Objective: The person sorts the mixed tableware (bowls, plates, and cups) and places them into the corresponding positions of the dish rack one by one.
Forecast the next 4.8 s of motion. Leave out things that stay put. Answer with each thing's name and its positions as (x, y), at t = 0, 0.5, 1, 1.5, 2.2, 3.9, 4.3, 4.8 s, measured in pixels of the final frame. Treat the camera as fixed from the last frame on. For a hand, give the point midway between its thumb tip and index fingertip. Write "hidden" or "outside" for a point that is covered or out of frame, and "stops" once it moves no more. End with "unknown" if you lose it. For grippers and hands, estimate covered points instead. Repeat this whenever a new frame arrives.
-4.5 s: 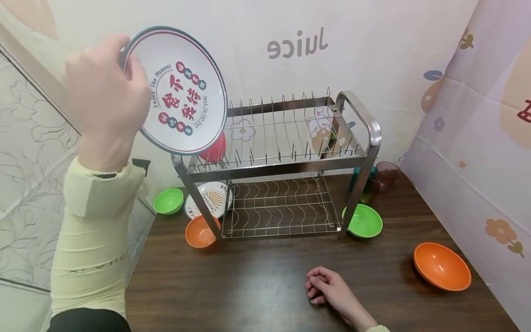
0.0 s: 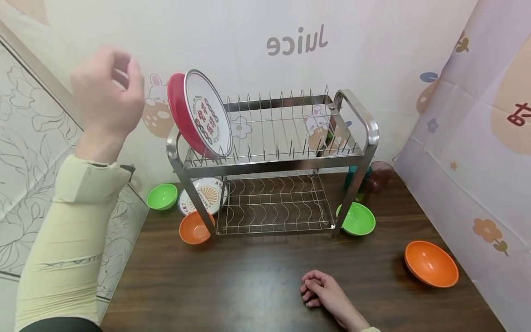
white plate with orange sunburst: (205, 196) (205, 196) (205, 196) (205, 196) (205, 196) hidden (200, 191) (192, 188)
left hand: (138, 60) (106, 102) (137, 163) (161, 207) (168, 218) unknown

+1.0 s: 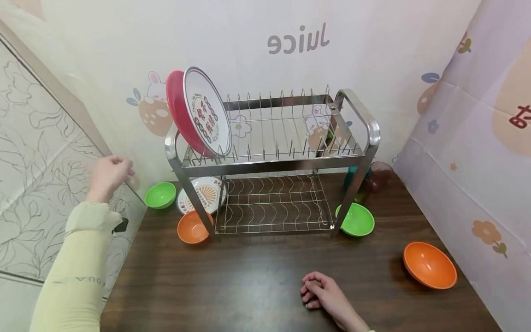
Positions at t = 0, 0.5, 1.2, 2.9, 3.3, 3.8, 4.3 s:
white plate with orange sunburst: (203, 195) (203, 195) (203, 195) hidden (198, 191) (191, 187) (180, 183)
left hand: (135, 161) (159, 206) (166, 217) unknown

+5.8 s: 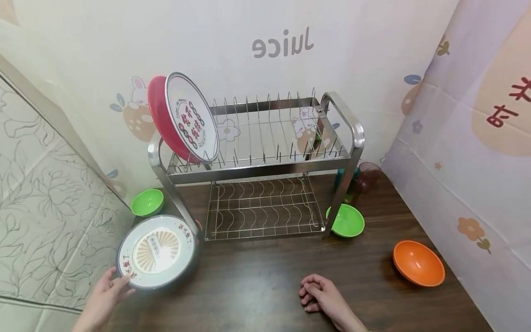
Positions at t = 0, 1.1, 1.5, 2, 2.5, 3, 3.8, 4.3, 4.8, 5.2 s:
white plate with orange sunburst: (157, 252) (188, 280) (214, 282) (241, 284) (260, 286) (268, 286) (278, 287) (282, 285) (289, 271) (293, 260)
left hand: (127, 272) (157, 295) (185, 288) (212, 285) (233, 286) (243, 289) (254, 293) stops
right hand: (310, 287) (309, 288) (309, 287) (310, 287) (308, 280) (306, 281) (315, 279) (320, 272) (326, 257) (328, 245)

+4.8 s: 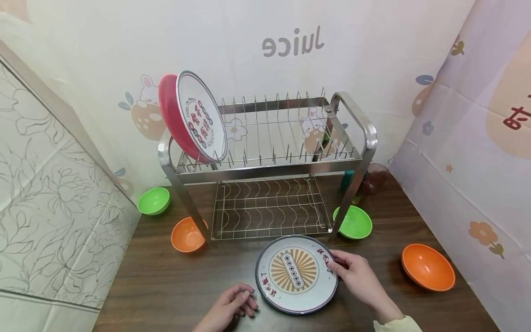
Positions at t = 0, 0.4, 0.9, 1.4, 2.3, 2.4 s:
white plate with orange sunburst: (296, 273) (301, 262) (301, 252) (302, 229) (273, 143) hidden
right hand: (334, 259) (336, 247) (334, 229) (338, 196) (316, 86) unknown

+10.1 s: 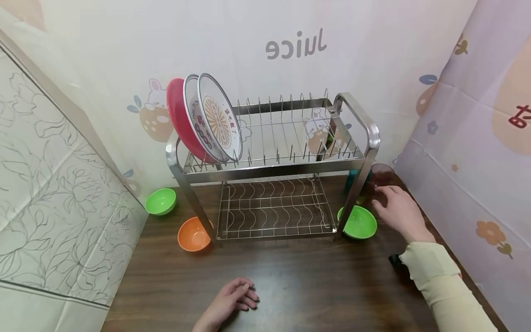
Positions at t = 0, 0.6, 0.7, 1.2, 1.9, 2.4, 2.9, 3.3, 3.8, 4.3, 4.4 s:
brown translucent cup: (365, 189) (365, 189) (365, 189) (365, 190) (368, 187) (376, 189) (381, 205) (382, 223) (361, 247) (317, 259) (304, 264)
left hand: (259, 288) (260, 287) (260, 288) (259, 287) (260, 287) (260, 287) (259, 287) (260, 287) (260, 287) (266, 281) (270, 278)
right hand: (386, 195) (373, 186) (373, 185) (371, 188) (376, 186) (385, 189) (396, 202) (399, 220) (375, 245) (329, 255) (317, 261)

